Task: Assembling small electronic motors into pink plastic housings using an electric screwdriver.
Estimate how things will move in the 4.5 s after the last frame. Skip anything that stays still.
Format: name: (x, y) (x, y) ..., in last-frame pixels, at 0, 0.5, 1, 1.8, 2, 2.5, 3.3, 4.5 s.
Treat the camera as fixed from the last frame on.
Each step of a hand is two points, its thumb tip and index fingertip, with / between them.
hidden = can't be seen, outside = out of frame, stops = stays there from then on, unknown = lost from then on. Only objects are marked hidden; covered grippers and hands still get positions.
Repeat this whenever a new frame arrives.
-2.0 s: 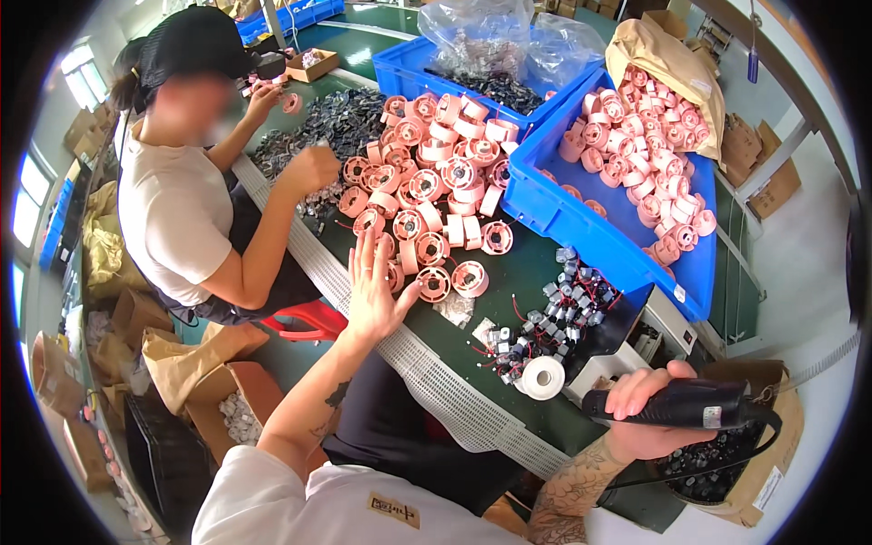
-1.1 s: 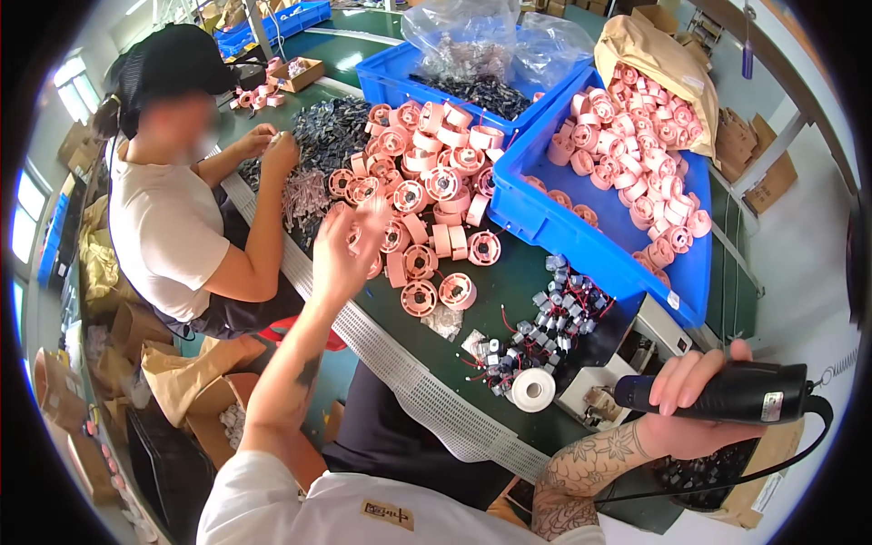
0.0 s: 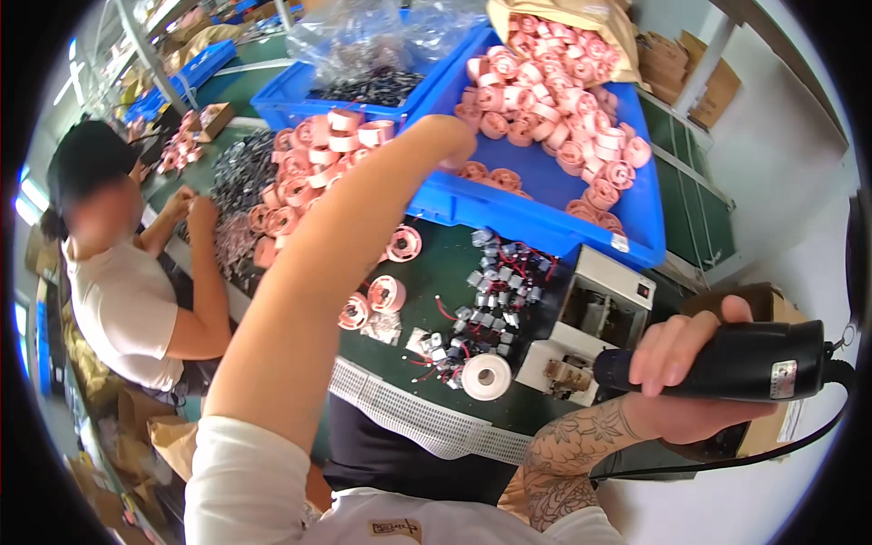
black electric screwdriver: (722, 362) (717, 383) (712, 390) hidden hidden hidden hidden (649, 414)
pink plastic housing: hidden (480, 281) (481, 367) (476, 370) (476, 370) (476, 370) (485, 371) (484, 368)
left hand: (436, 166)/(440, 168) (494, 313)/(490, 276) (478, 393)/(487, 367) (454, 319)/(465, 295) (462, 320)/(468, 301) (461, 318)/(456, 297) (490, 384)/(486, 373) (489, 369)/(494, 352)
right hand: (772, 411)/(738, 270) (774, 442)/(752, 279) (772, 469)/(739, 276) unknown

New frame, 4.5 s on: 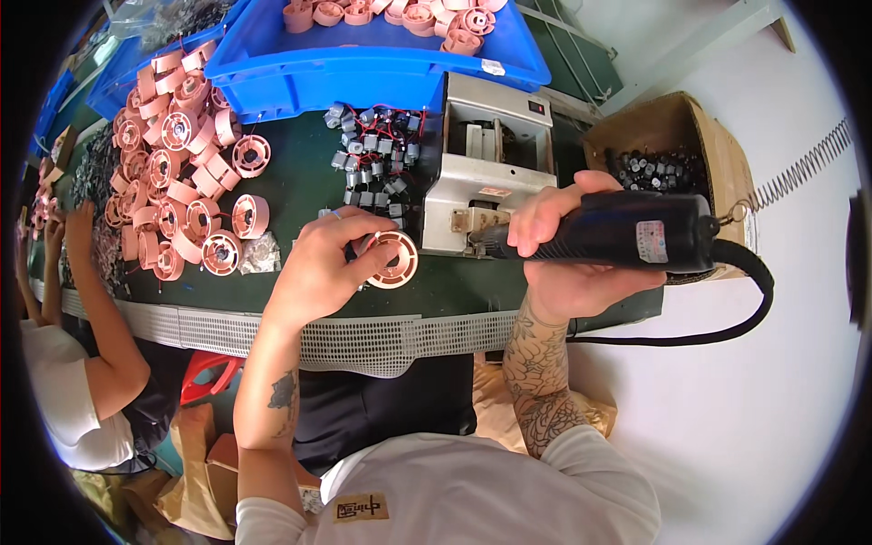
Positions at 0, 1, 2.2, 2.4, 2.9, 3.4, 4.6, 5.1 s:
black electric screwdriver: (606, 229) (606, 236) (511, 228) (494, 246) (493, 230) (591, 204) (571, 193) (585, 189)
pink plastic housing: (390, 259) (394, 260) (410, 259) (407, 260) (403, 260) (384, 244) hidden hidden
left hand: (390, 251)/(388, 229) (395, 251)/(391, 233) (395, 252)/(395, 231) (399, 249)/(394, 233) (400, 251)/(392, 232) (369, 267)/(358, 212) (478, 45)/(472, 33) (480, 25)/outside
right hand: (673, 290)/(586, 164) (676, 303)/(593, 159) (654, 279)/(454, 130) (642, 293)/(425, 152) (632, 287)/(423, 157) (675, 218)/(549, 150) (630, 206)/(486, 184) (642, 204)/(521, 175)

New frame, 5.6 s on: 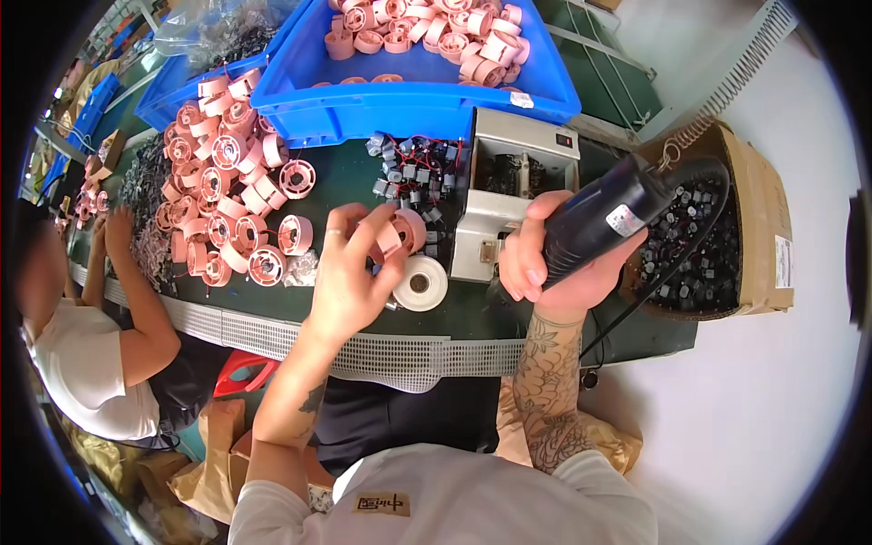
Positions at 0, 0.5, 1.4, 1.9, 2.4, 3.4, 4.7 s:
black electric screwdriver: (597, 218) (595, 219) (590, 224) (586, 218) (585, 221) (586, 224) (621, 267)
pink plastic housing: (406, 232) (418, 282) stops
pink plastic housing: (386, 243) (403, 226) stops
small wired motor: hidden hidden (394, 226) hidden hidden (425, 167) (421, 285)
left hand: (398, 253)/(390, 207) (425, 310)/(412, 265) (398, 200)/(391, 203) (398, 166)/(392, 168) (413, 172)/(411, 179) (434, 144)/(436, 150) (403, 283)/(412, 275)
right hand: (657, 233)/(535, 205) (659, 232)/(529, 202) (656, 237)/(514, 203) (647, 230)/(509, 201) (649, 232)/(513, 200) (646, 233)/(508, 204) (687, 337)/(604, 199)

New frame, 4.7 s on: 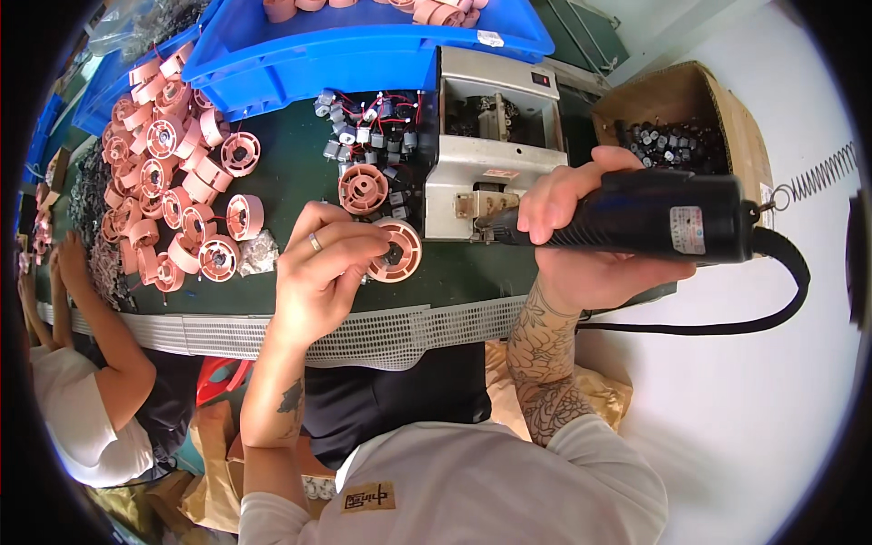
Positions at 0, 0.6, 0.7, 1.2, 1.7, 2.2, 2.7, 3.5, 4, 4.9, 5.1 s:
black electric screwdriver: (627, 215) (625, 231) (623, 233) (561, 180) (522, 189) (626, 198) (598, 204) (589, 203) (597, 197) (584, 191) (583, 191)
pink plastic housing: hidden hidden hidden hidden hidden hidden hidden hidden outside (393, 250) (393, 250)
left hand: (370, 254)/(380, 244) (371, 278)/(372, 218) (381, 257)/(374, 221) (385, 246)/(377, 223) (392, 247)/(384, 224) (404, 281)/(389, 218) (98, 141)/(88, 155) (418, 18)/(424, 10) outside (329, 285)/(324, 249) (346, 249)/(334, 231)
right hand: (700, 289)/(605, 138) (715, 293)/(581, 146) (726, 292)/(577, 122) (686, 238)/(470, 77) (655, 250)/(410, 132) (730, 264)/(578, 87) (671, 228)/(544, 158) (655, 220)/(515, 173) (663, 217)/(536, 164) (656, 208)/(519, 156) (655, 207)/(519, 155)

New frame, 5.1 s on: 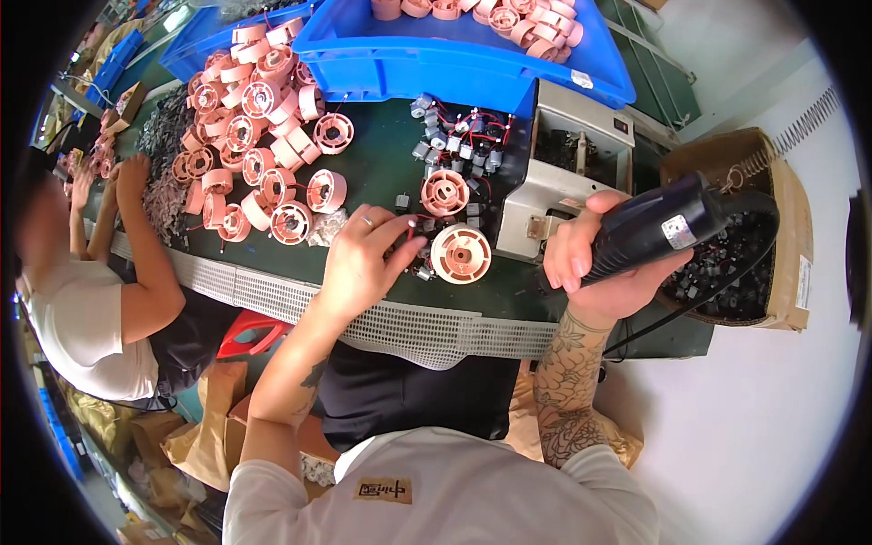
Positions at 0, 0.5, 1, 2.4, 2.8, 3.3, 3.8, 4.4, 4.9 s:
black electric screwdriver: (643, 229) (657, 231) (681, 255) (614, 224) (596, 220) (661, 236) (640, 225) (643, 224) (639, 218)
pink plastic housing: (444, 193) (444, 193) (444, 193) (444, 193) (444, 193) (444, 193) (444, 193) (469, 240) (465, 251)
pink plastic housing: (459, 253) (459, 253) (455, 255) (468, 254) (471, 252) (415, 191) hidden hidden hidden
small wired motor: (402, 243) (458, 256) hidden hidden hidden hidden hidden hidden hidden
left hand: (417, 242)/(410, 223) (469, 249)/(469, 233) (463, 246)/(462, 220) (469, 246)/(465, 225) (471, 248)/(468, 223) (384, 192)/(387, 181) (360, 144)/(362, 103) (470, 258)/(461, 215) (421, 249)/(462, 189)
right hand: (702, 255)/(596, 187) (712, 258)/(609, 188) (732, 327)/(668, 187) (711, 292)/(544, 144) (693, 286)/(521, 151) (743, 294)/(662, 160) (701, 264)/(602, 166) (700, 264)/(598, 169) (694, 256)/(592, 163)

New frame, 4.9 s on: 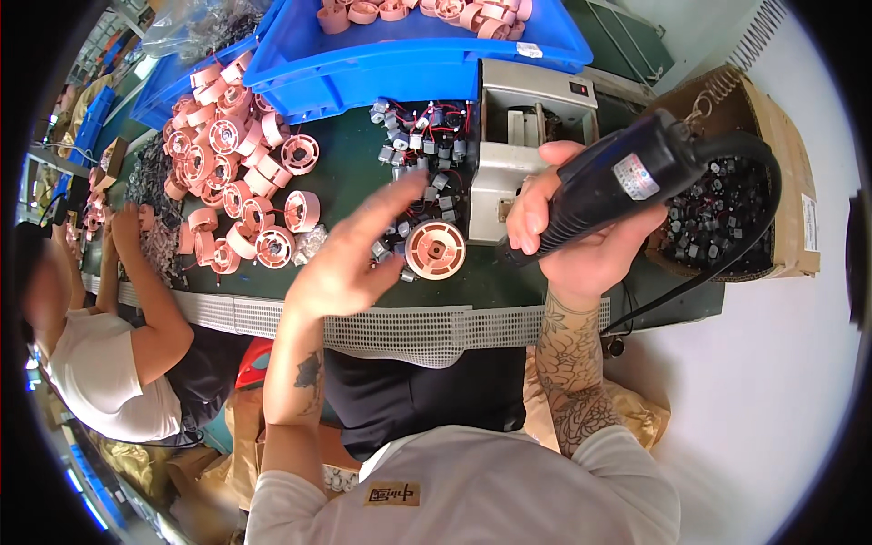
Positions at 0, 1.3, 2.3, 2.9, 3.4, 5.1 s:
black electric screwdriver: (606, 184) (656, 207) (645, 228) (568, 188) (542, 188) (640, 192)
left hand: (396, 254)/(422, 188) (424, 251)/(416, 248) (434, 241)/(432, 222) (439, 245)/(436, 228) (439, 245)/(434, 227) (497, 5)/outside
right hand: (677, 215)/(544, 136) (726, 255)/(604, 139) (737, 299)/(591, 145) (693, 265)/(489, 103) (678, 261)/(458, 121) (712, 234)/(585, 139)

